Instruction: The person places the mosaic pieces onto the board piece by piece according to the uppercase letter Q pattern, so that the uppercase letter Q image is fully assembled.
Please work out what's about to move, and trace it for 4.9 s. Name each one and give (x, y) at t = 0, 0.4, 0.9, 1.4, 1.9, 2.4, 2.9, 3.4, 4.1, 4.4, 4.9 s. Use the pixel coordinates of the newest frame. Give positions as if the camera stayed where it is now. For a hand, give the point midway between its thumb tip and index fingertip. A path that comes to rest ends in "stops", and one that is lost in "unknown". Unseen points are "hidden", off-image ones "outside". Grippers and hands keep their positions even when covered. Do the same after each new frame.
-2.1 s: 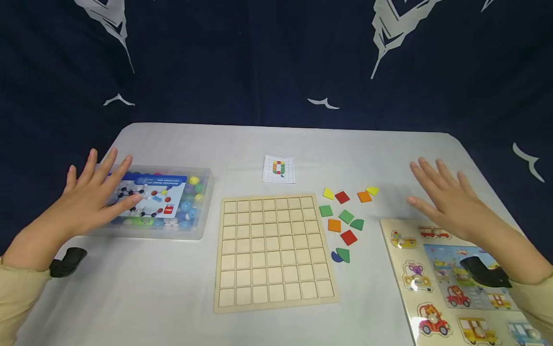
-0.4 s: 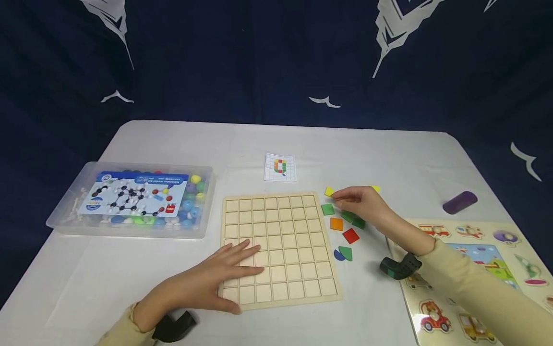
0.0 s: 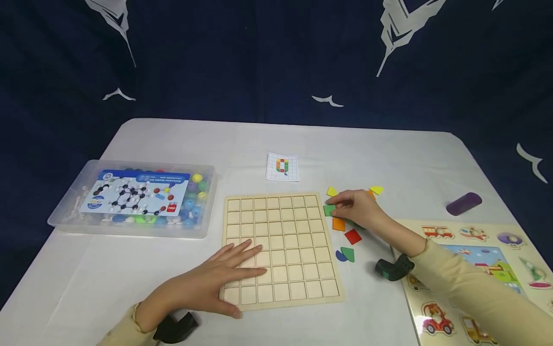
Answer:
green square mosaic tile: (329, 210) (330, 209) (330, 210) (321, 206) (299, 214) (290, 223) stops
right hand: (336, 209) (336, 211) (337, 208) (329, 202) (306, 209) (296, 218) (295, 222) (306, 215) (357, 206) (357, 210) (355, 215)

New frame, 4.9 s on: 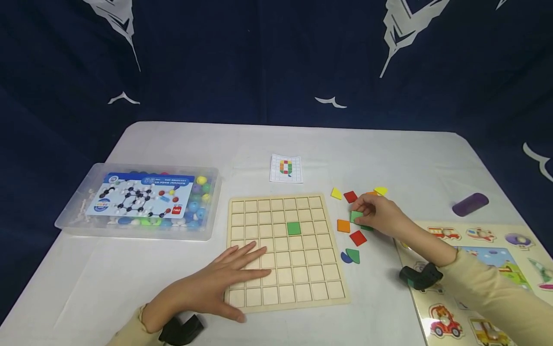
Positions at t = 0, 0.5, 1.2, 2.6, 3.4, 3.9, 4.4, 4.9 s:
green square mosaic tile: (356, 217) (353, 212) (304, 223) (295, 243) stops
right hand: (360, 217) (358, 209) (313, 218) (302, 238) (367, 222) (372, 224) stops

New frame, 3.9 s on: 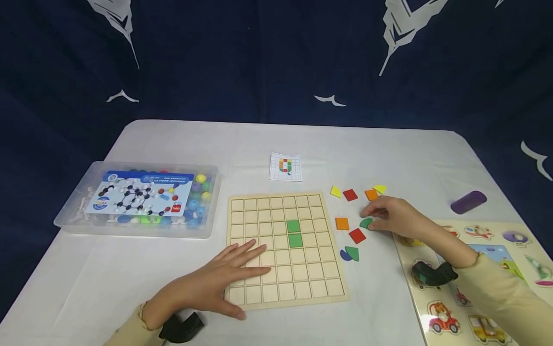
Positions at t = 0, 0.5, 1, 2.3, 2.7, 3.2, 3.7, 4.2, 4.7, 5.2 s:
green quarter-circle mosaic tile: (365, 223) (366, 223) (366, 227) (297, 252) stops
right hand: (371, 222) (371, 224) (373, 225) (309, 249) (309, 253) (308, 251) (312, 246) (354, 226) (362, 236) (364, 236)

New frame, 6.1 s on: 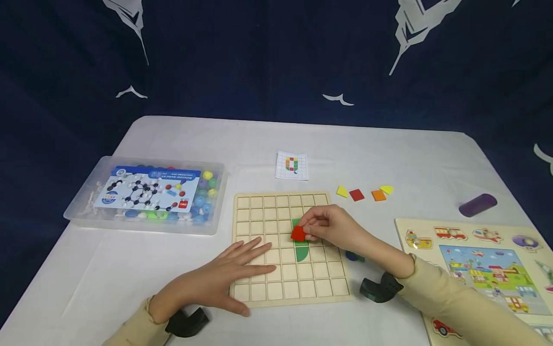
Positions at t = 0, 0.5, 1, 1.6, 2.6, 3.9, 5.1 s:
red square mosaic tile: (298, 234) (289, 247) (288, 255) stops
orange square mosaic tile: (349, 223) (349, 223) (349, 223) hidden (348, 223) (272, 235) (272, 241)
right hand: (309, 230) (298, 244) (296, 250) (331, 229) (355, 224) (282, 230) (333, 198)

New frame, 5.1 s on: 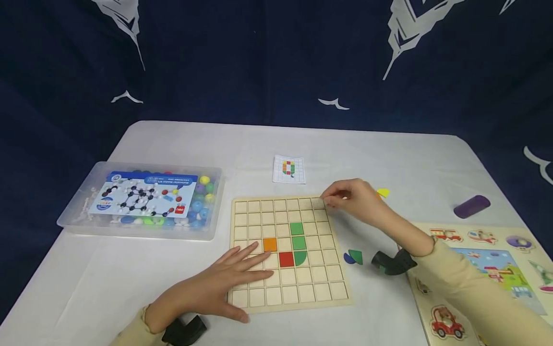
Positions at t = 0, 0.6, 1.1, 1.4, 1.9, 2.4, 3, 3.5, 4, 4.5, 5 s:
orange square mosaic tile: hidden (375, 199) (377, 199) (368, 196) (324, 201) (283, 216) (268, 231) stops
right hand: (331, 201) (381, 197) (383, 199) (375, 193) (332, 196) (292, 211) (276, 226) (293, 210) (362, 184) (359, 197) (362, 197)

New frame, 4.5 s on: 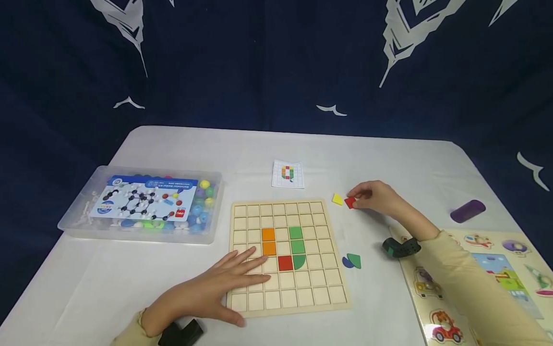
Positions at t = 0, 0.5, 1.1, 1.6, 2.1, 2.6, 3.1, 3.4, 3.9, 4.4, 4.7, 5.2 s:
red square mosaic tile: (351, 202) (353, 204) (312, 189) (283, 212) (281, 220) stops
right hand: (358, 202) (360, 201) (324, 187) (292, 208) (287, 215) (296, 205) (345, 189) (346, 194) (343, 200) (332, 200) (334, 200) (339, 195)

